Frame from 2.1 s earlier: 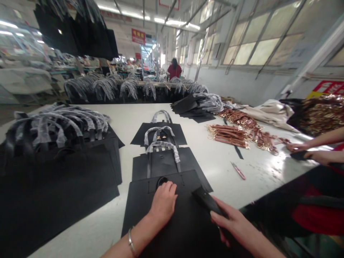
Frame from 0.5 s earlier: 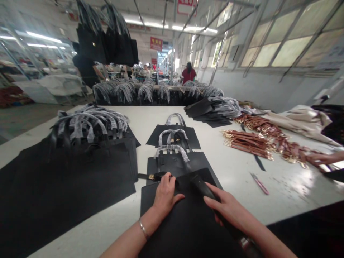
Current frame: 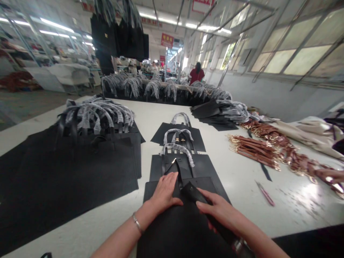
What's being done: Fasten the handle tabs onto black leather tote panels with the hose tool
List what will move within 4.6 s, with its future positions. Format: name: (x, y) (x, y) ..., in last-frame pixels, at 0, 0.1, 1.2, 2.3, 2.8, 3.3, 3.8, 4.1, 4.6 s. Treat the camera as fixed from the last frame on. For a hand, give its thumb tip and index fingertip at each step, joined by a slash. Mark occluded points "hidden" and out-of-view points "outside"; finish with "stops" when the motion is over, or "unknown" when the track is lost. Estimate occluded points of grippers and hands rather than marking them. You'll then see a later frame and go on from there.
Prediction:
black hose tool: (200, 200) (198, 200) (172, 202) outside outside (258, 245) (252, 215) (259, 232) (267, 224)
black leather tote panel with handle: (180, 226) (181, 225) (181, 228) (170, 225) (155, 189) (110, 185) stops
left hand: (181, 205)/(179, 174) (181, 203)/(177, 176) (180, 234)/(185, 230) (175, 184)/(161, 181) (155, 153)/(147, 144) (183, 171)/(182, 160) (212, 204)/(212, 187) (212, 205)/(212, 187) (222, 205)/(223, 205)
right hand: (198, 203)/(193, 190) (195, 203)/(189, 191) (169, 207)/(163, 200) outside unknown

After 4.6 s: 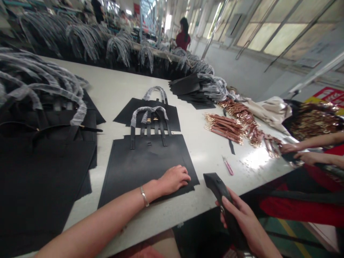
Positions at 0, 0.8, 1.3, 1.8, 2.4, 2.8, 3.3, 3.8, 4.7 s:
black hose tool: (223, 197) (225, 213) (214, 210) (216, 183) (201, 177) (201, 170) (210, 165) (213, 160) (191, 179)
black leather tote panel with handle: (146, 168) (146, 168) (146, 168) (152, 172) (155, 202) (158, 204) stops
black leather tote panel with handle: (185, 154) (185, 154) (185, 154) (185, 154) (174, 160) (161, 162) stops
left hand: (188, 184)/(188, 184) (192, 180)/(191, 184) (185, 177)/(187, 170) (174, 165)/(174, 152) (170, 171)/(161, 154) (171, 174)/(165, 158) (171, 182)/(171, 169) (174, 190)/(174, 172) (173, 188)/(166, 175)
right hand: (221, 196)/(220, 186) (225, 217)/(225, 203) (215, 218)/(212, 202) (214, 184)/(215, 176) (200, 176)/(198, 170) (196, 165)/(195, 165) (206, 160)/(204, 160) (207, 153)/(206, 154) (188, 176)/(186, 172)

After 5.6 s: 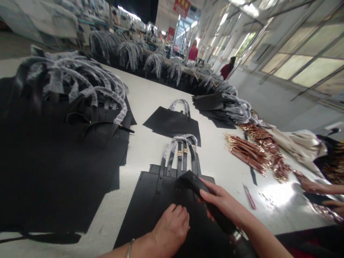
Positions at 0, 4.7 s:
black hose tool: (202, 191) (197, 209)
black leather tote panel with handle: (169, 219) (169, 208)
left hand: (189, 225)/(190, 216) (155, 170)/(153, 165)
right hand: (198, 191)/(194, 179) (193, 221)/(200, 200)

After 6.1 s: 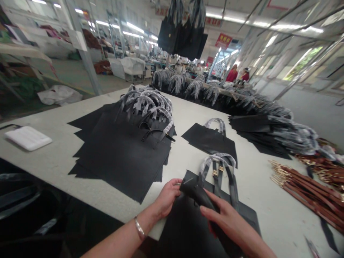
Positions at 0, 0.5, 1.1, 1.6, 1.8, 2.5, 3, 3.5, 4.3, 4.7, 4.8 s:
black hose tool: (203, 201) (201, 190) (207, 187) (232, 200) (229, 222) (217, 214) (239, 208) (246, 221) (233, 236) (233, 233) (236, 228)
black leather tote panel with handle: (196, 229) (198, 231) (199, 231) (206, 238) (206, 242) (202, 237) (206, 229) (211, 218) (215, 253) (214, 252) (213, 251)
left hand: (182, 197)/(184, 182) (182, 196)/(185, 181) (184, 196)/(186, 181) (191, 196)/(192, 191) (189, 195)/(190, 194) (187, 196)/(190, 195) (206, 178)/(211, 175) (220, 176)/(222, 180) (216, 200)/(212, 205) (218, 204)/(217, 211) (217, 206)/(217, 211)
right hand: (198, 201)/(196, 187) (197, 188)/(198, 177) (200, 188)/(201, 176) (225, 199)/(225, 187) (227, 224)/(223, 209) (212, 207)/(208, 203) (234, 203)/(231, 196) (244, 224)/(243, 215) (239, 252)/(230, 224) (240, 249)/(232, 222) (242, 247)/(235, 220)

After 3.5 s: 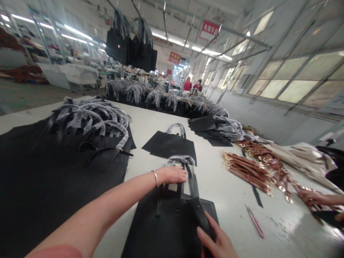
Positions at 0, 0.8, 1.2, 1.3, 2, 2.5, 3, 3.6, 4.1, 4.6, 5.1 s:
black hose tool: (201, 219) (187, 246) (186, 243) (189, 234) (197, 253) (188, 254) (221, 246) (235, 247) (244, 257) (199, 257) (199, 240)
black leather tote panel with handle: (172, 233) outside outside outside outside outside outside outside outside outside outside
left hand: (180, 181)/(181, 185) (170, 212)/(170, 218) (173, 216)/(174, 224) (172, 218)/(175, 223) (177, 243)/(177, 235) (174, 246)/(179, 237) (160, 217)/(153, 202) (146, 195)/(159, 178) (177, 196)/(170, 199) (159, 230)/(162, 218) (160, 236)/(169, 229)
right hand: (197, 226)/(201, 213) outside/(187, 231) outside/(188, 228) (190, 256)/(191, 225) outside/(201, 245) outside/(188, 239) (220, 250)/(219, 235) (235, 256)/(232, 236) outside/(241, 245) outside/(196, 243) (195, 238)/(194, 223)

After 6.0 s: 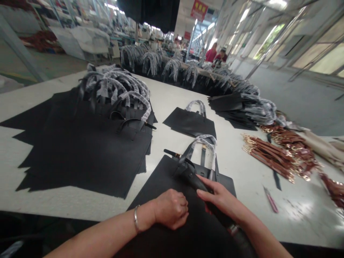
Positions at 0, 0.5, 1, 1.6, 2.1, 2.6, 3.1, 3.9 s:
black hose tool: (198, 185) (189, 177) (218, 184) (226, 196) (216, 181) (207, 182) (184, 171) (184, 161)
black leather tote panel with handle: (177, 214) (177, 214) (177, 206) (123, 165) (121, 174) stops
left hand: (186, 216)/(182, 214) (184, 217)/(179, 217) (185, 178)/(175, 162) (164, 145)/(163, 138) (189, 191)/(193, 183) (196, 204)/(198, 197) stops
right hand: (196, 192)/(193, 177) (181, 177)/(178, 165) (223, 196)/(221, 181) (226, 197)/(222, 187) (210, 176)/(207, 169) (203, 180)/(200, 174) (180, 170)/(178, 168) (179, 157)/(179, 155)

